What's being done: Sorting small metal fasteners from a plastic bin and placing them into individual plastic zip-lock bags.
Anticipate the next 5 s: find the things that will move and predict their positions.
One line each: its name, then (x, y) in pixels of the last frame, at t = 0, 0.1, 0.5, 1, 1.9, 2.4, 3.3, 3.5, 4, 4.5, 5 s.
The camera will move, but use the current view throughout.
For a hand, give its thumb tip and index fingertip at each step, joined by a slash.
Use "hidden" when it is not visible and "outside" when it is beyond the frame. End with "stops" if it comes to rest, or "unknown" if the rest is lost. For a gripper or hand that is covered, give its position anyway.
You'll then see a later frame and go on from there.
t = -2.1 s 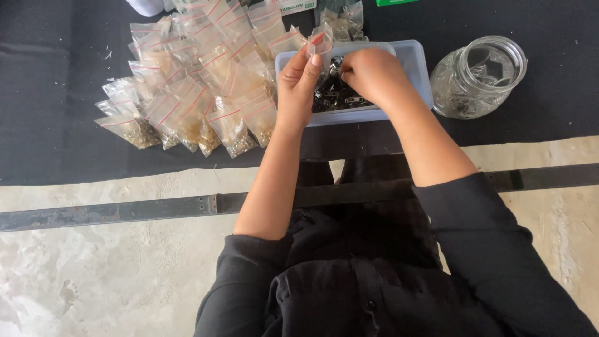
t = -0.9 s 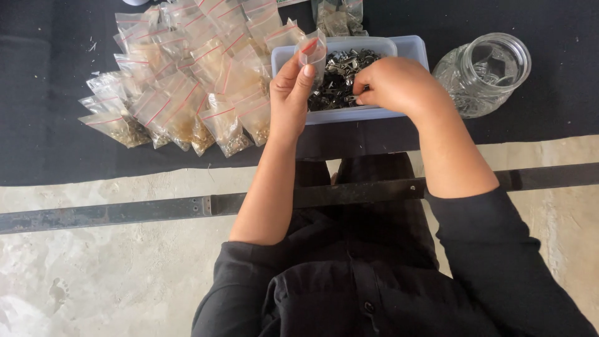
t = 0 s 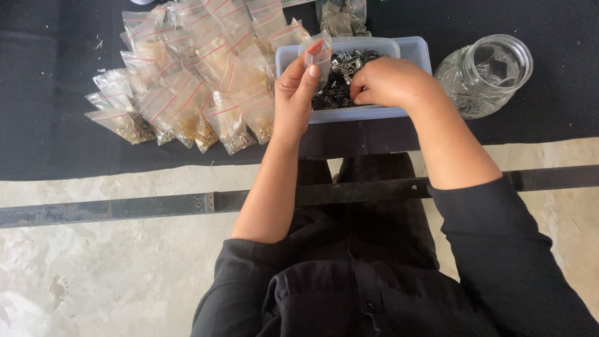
handful of small metal fasteners: hidden hidden hidden (363, 67) (373, 77) (378, 82) hidden hidden hidden (382, 71) (381, 67)
right hand: (358, 99)/(355, 103) (360, 97)/(355, 103) (360, 82)/(357, 88) (374, 46)/(376, 58) (351, 83)/(356, 88) (368, 66)/(372, 71) (373, 72)/(364, 78) (358, 85)/(353, 88) (348, 86)/(347, 90) (374, 40)/(380, 62) (344, 94)/(341, 93)

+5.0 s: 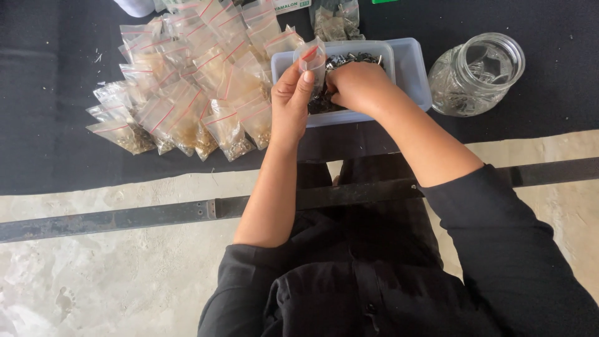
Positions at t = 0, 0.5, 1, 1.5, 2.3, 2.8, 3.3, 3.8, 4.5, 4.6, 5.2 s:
small clear zip-lock bag: (313, 65) (314, 64) (311, 67) (300, 66) (285, 79) (305, 90) (288, 99) (270, 90) (263, 86) (261, 85) (255, 82)
handful of small metal fasteners: (372, 70) (371, 65) (379, 59) (393, 64) hidden hidden hidden hidden hidden hidden hidden
left hand: (310, 73)/(314, 52) (314, 73)/(317, 51) (301, 66)/(316, 48) (277, 59)/(302, 44) (248, 63)/(288, 52) (282, 78)/(311, 64) (262, 88)/(293, 73) (241, 84)/(271, 67) (231, 81)/(263, 64) (233, 78)/(266, 65) (224, 73)/(257, 59)
right hand: (337, 98)/(335, 97) (370, 51)/(364, 53) (376, 47)/(369, 44) (396, 40)/(390, 47) (335, 85)/(348, 91) (341, 86)/(341, 85) (360, 74)/(357, 79) (339, 92)/(336, 97) (327, 89)/(311, 92) (362, 85)/(330, 91) (314, 87)/(301, 85)

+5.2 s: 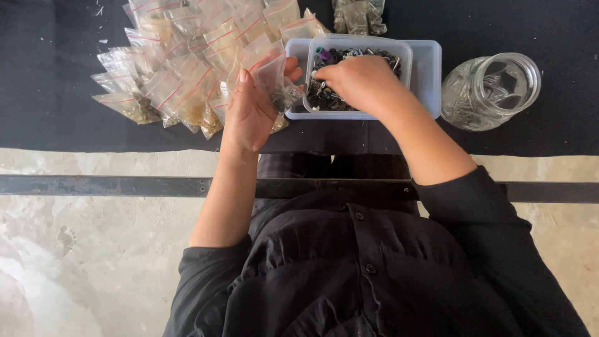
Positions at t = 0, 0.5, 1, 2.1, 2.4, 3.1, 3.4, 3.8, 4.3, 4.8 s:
small clear zip-lock bag: (274, 81) (266, 84) (275, 88) (299, 83) (343, 73) (351, 88) (335, 75) (287, 55) (299, 59) (306, 61)
left hand: (244, 72)/(278, 53) (238, 77)/(274, 59) (245, 82)/(280, 63) (277, 79)/(301, 56) (339, 78)/(348, 61) (359, 100)/(363, 74) (340, 82)/(343, 56) (282, 62)/(281, 29) (295, 65)/(297, 37) (304, 65)/(302, 37)
right hand: (331, 82)/(318, 76) (383, 79)/(371, 84) (321, 89)/(315, 88) (365, 89)/(361, 93) (367, 78)/(363, 73) (367, 85)/(360, 78) (363, 74)/(356, 67) (332, 84)/(332, 85) (328, 84)/(328, 82) (354, 72)/(349, 67)

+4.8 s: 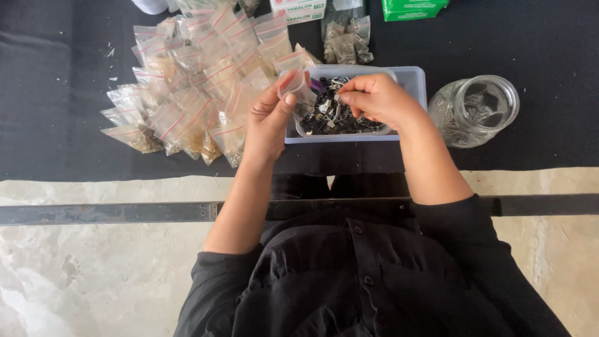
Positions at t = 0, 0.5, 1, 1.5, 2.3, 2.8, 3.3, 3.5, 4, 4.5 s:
small clear zip-lock bag: (297, 92) (341, 104) (339, 108) (339, 106) (338, 107) (337, 101) (338, 105) (339, 108) (333, 116) (340, 111)
handful of small metal fasteners: hidden hidden (355, 84) (354, 102) (356, 88) (391, 87) (385, 107) (374, 114) (373, 102) (373, 88)
left hand: (295, 95)/(292, 70) (341, 117)/(345, 94) (339, 119)/(343, 100) (341, 120)/(341, 93) (342, 119)/(342, 94) (340, 115)/(341, 91) (341, 115)/(342, 93) (343, 124)/(343, 99) stops
right hand: (342, 99)/(338, 94) (369, 85)/(362, 83) (342, 87)/(339, 82) (343, 85)/(340, 84) (345, 90)/(342, 87) (396, 55)/(379, 57) (381, 84)/(371, 84) (359, 101)/(357, 96) (343, 123)/(337, 111) (368, 69)/(365, 72)

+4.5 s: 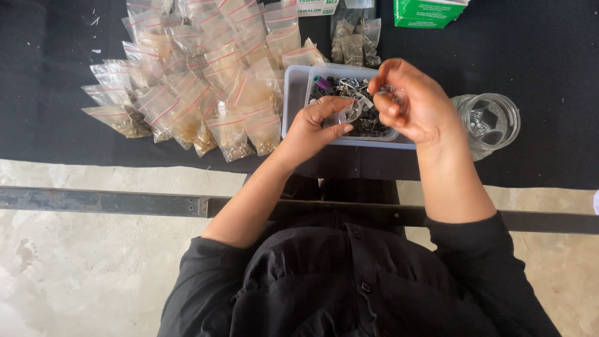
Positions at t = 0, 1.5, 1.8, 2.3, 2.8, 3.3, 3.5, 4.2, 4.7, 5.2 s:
small clear zip-lock bag: (348, 112) (351, 113) (349, 114) (348, 114) (347, 118) (349, 123) (346, 127) (351, 123) stops
handful of small metal fasteners: (389, 94) (376, 102) (374, 97) (379, 102) (371, 115) (374, 123) (373, 123) (371, 121) (380, 112) (389, 104)
left hand: (351, 128)/(352, 103) (356, 127)/(357, 103) (355, 130)/(356, 104) (355, 130)/(355, 104) (356, 131)/(359, 105) (352, 131)/(359, 110) (355, 142)/(360, 111) (358, 142)/(360, 111) (358, 143)/(360, 111) (354, 139)/(361, 109)
right hand: (387, 73)/(383, 76) (372, 105)/(364, 97) (357, 100)/(354, 100) (364, 106)/(362, 102) (366, 121)/(355, 116) (365, 133)/(358, 118) (362, 141)/(356, 133) (376, 125)/(361, 118) (367, 124)/(360, 116) (390, 100)/(381, 86)

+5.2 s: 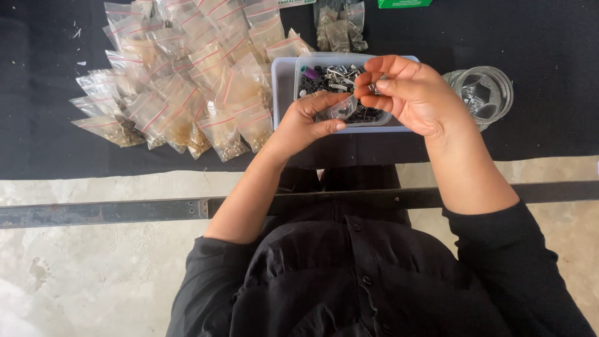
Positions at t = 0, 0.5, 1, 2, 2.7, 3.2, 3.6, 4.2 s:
small clear zip-lock bag: (341, 109) (338, 111) (338, 111) (338, 112) (315, 67) (319, 69) (315, 67) (311, 60)
handful of small metal fasteners: (376, 87) hidden hidden hidden (315, 76) (320, 78) (319, 77) (312, 72)
left hand: (345, 126)/(349, 96) (349, 128)/(348, 97) (348, 128)/(346, 99) (345, 126)/(348, 96) (326, 84)/(319, 61) (332, 84)/(327, 62) (324, 82)/(321, 58) (318, 74)/(316, 50)
right hand: (376, 84)/(366, 70) (359, 101)/(349, 110) (358, 106)/(346, 110) (361, 117)/(351, 113) (350, 90)/(343, 89) (337, 118)/(342, 115) (356, 96)/(355, 92) (337, 111)/(335, 111)

